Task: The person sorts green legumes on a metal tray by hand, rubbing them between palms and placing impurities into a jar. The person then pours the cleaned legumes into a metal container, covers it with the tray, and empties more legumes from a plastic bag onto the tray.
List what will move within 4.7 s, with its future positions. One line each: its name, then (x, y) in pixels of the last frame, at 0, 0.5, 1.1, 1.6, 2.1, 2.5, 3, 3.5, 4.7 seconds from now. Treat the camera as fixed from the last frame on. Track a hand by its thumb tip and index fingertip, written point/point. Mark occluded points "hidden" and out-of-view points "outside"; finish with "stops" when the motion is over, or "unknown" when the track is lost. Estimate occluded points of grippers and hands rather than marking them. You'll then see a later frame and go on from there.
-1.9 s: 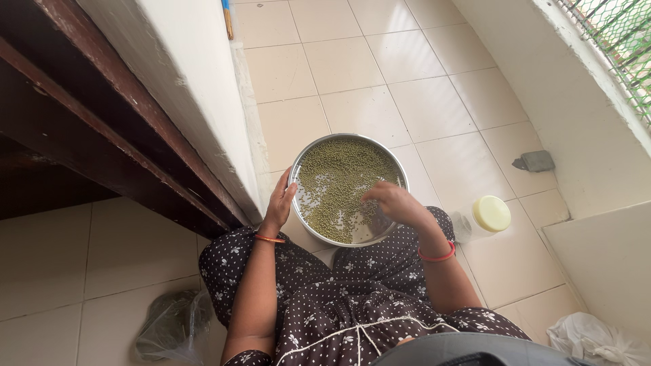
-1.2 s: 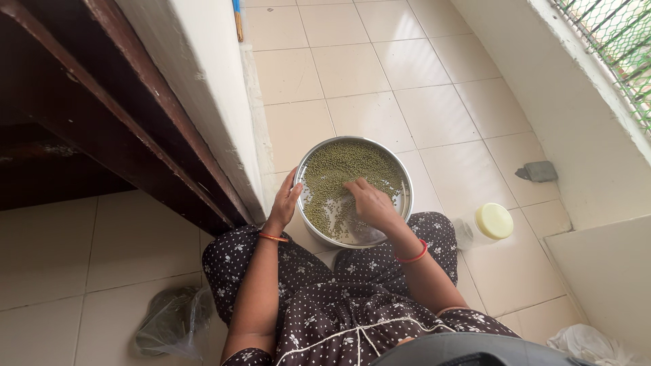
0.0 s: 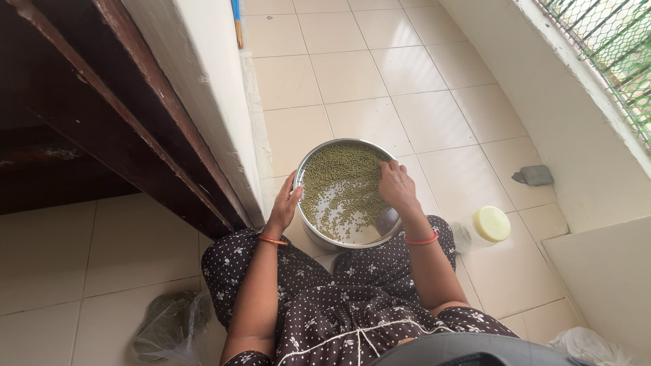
green legumes: (348, 177) (348, 179) (343, 189) (344, 188) (342, 186) (348, 188) (345, 193) (342, 196) (341, 200)
left hand: (300, 188)/(297, 170) (300, 189)/(297, 171) (299, 189)/(296, 171) (300, 188)/(298, 171) (297, 177)/(294, 161) (291, 170)/(291, 157) (302, 178)/(291, 156) (298, 175)/(303, 152) (304, 177)/(302, 156)
right hand: (387, 177)/(384, 163) (353, 209)/(342, 209) (360, 175)/(345, 155) (366, 211)/(354, 202) (394, 193)/(398, 173) (397, 185)/(400, 165) (387, 174)/(402, 151) (348, 174)/(361, 147) (331, 168)/(334, 147)

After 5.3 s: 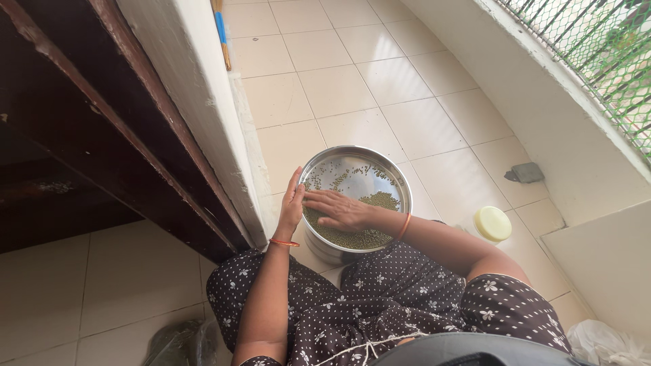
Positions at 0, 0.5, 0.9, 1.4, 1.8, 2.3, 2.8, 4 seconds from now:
round metal tray: (355, 199) (355, 200) (355, 200) (347, 197) (331, 186) stops
clear plastic jar: (469, 230) (469, 230) (469, 230) (469, 230) (469, 230) (469, 230) (420, 203) (397, 200)
yellow jar lid: (493, 223) (493, 223) (493, 223) (493, 223) (493, 223) (487, 216) (432, 189) (429, 216)
deep steel container: (333, 255) (333, 255) (333, 255) (331, 254) (324, 240) (339, 239) stops
green legumes: (356, 222) (349, 219) (354, 217) (352, 206) (343, 193) (365, 189) stops
left hand: (301, 185)/(300, 168) (303, 187)/(302, 169) (304, 188)/(302, 170) (301, 202)/(302, 194) (288, 192)/(290, 184) (364, 211)/(360, 188) (431, 218)/(423, 183) (416, 199)/(414, 181)
right hand: (318, 218)/(306, 200) (348, 225)/(334, 194) (342, 224)/(328, 194) (392, 211)/(379, 211) (373, 201)/(368, 195) (464, 220)/(492, 201) (421, 202)/(432, 171) (434, 178)/(439, 166)

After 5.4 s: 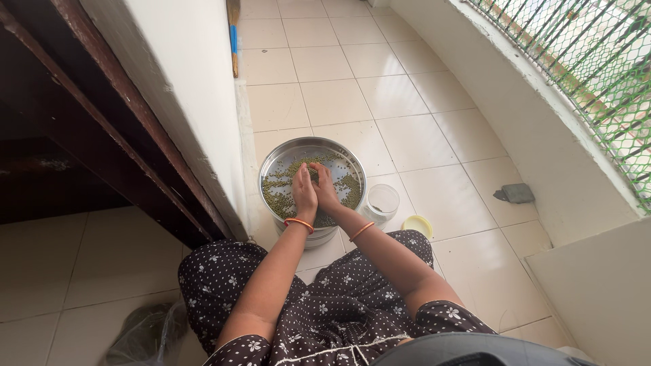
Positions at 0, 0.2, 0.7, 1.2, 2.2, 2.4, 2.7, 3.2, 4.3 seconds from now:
green legumes: (312, 184) (311, 184) (310, 186) (322, 183) (306, 196) (306, 196) (306, 196) (306, 196) (316, 200)
left hand: (304, 170)/(305, 164) (300, 171)/(305, 164) (284, 179)/(295, 171) (299, 165)/(317, 160) (369, 175)/(387, 178) (369, 175)/(386, 178) (372, 174)/(386, 178) (376, 173)/(385, 181) (309, 161)/(310, 156)
right hand: (308, 181)/(312, 163) (309, 179)/(308, 168) (333, 164)/(320, 168) (350, 167)/(337, 164) (409, 175)/(396, 181) (408, 174)/(396, 181) (407, 175)/(396, 182) (408, 175)/(399, 184) (316, 167)/(308, 169)

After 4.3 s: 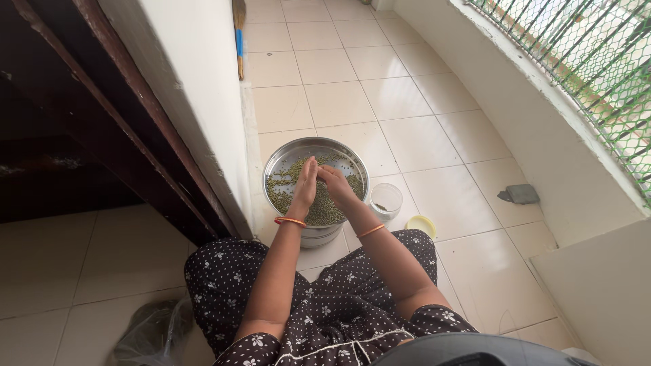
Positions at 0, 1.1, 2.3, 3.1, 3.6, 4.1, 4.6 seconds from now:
green legumes: (319, 200) (315, 192) (307, 181) (317, 181) (327, 180) (323, 184) (323, 184)
left hand: (312, 162)/(313, 157) (307, 156)/(302, 151) (284, 170)/(297, 160) (305, 159)/(321, 158) (322, 159)/(317, 139) (322, 153)/(322, 136) (294, 159)/(292, 147)
right hand: (319, 168)/(311, 170) (326, 164)/(329, 156) (331, 160)/(316, 163) (326, 176)/(320, 171) (328, 172)/(318, 168) (323, 176)/(313, 170) (387, 167)/(385, 163)

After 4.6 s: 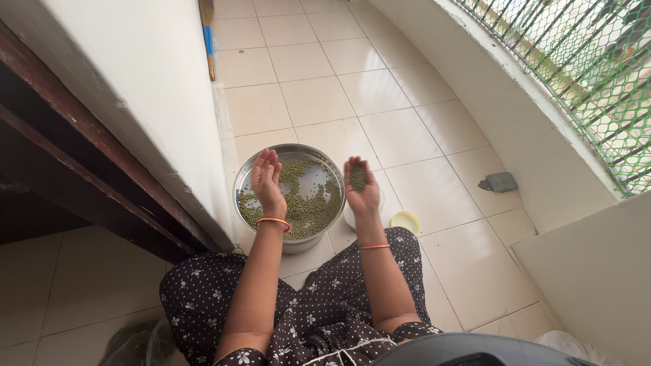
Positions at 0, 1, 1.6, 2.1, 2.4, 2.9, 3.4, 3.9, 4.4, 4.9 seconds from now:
green legumes: (299, 205) (299, 205) (267, 213) (280, 204) (278, 205) (278, 205) (276, 204) (290, 210) (300, 212) (300, 212)
left hand: (269, 164)/(266, 152) (274, 176)/(275, 166) (253, 179)/(253, 168) (259, 177)/(256, 166) (270, 183)/(270, 174) (267, 173)/(265, 162) (264, 177)/(265, 167) (273, 181)/(276, 173) (282, 179)/(284, 169) (279, 177)/(281, 170)
right hand: (366, 166)/(364, 163) (377, 177)/(365, 181) (287, 224)/(281, 190) (292, 166)/(294, 154) (288, 173)/(283, 166) (283, 208)/(286, 178) (280, 198)/(283, 190) (291, 172)/(301, 186) (311, 171)/(310, 174) (354, 161)/(354, 170)

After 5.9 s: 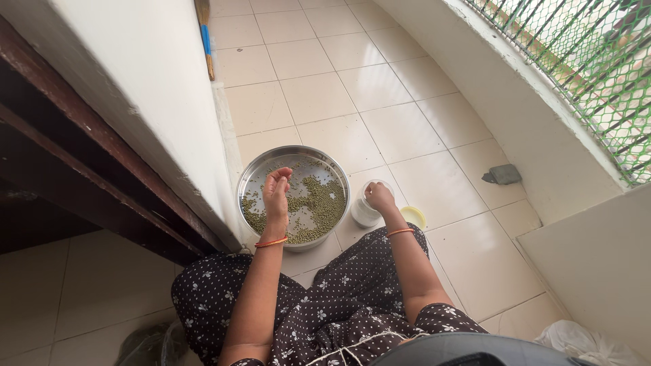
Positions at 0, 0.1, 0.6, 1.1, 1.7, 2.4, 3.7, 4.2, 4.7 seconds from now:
green legumes: (308, 207) (308, 207) (303, 209) (300, 199) (307, 210) (301, 206) (303, 196) (300, 195) (297, 186)
left hand: (285, 178)/(287, 170) (284, 178)/(287, 171) (257, 191)/(247, 177) (250, 186)/(236, 172) (256, 193)/(240, 188) (244, 194)/(231, 180) (274, 188)/(269, 179) (269, 190)/(269, 179) (283, 181)/(283, 174)
right hand: (366, 190)/(367, 190) (368, 186)/(371, 186) (347, 183)/(347, 178) (350, 183)/(351, 172) (347, 184)/(349, 174) (341, 185)/(346, 161) (326, 179)/(322, 167) (322, 179)/(322, 168) (302, 187)/(302, 173)

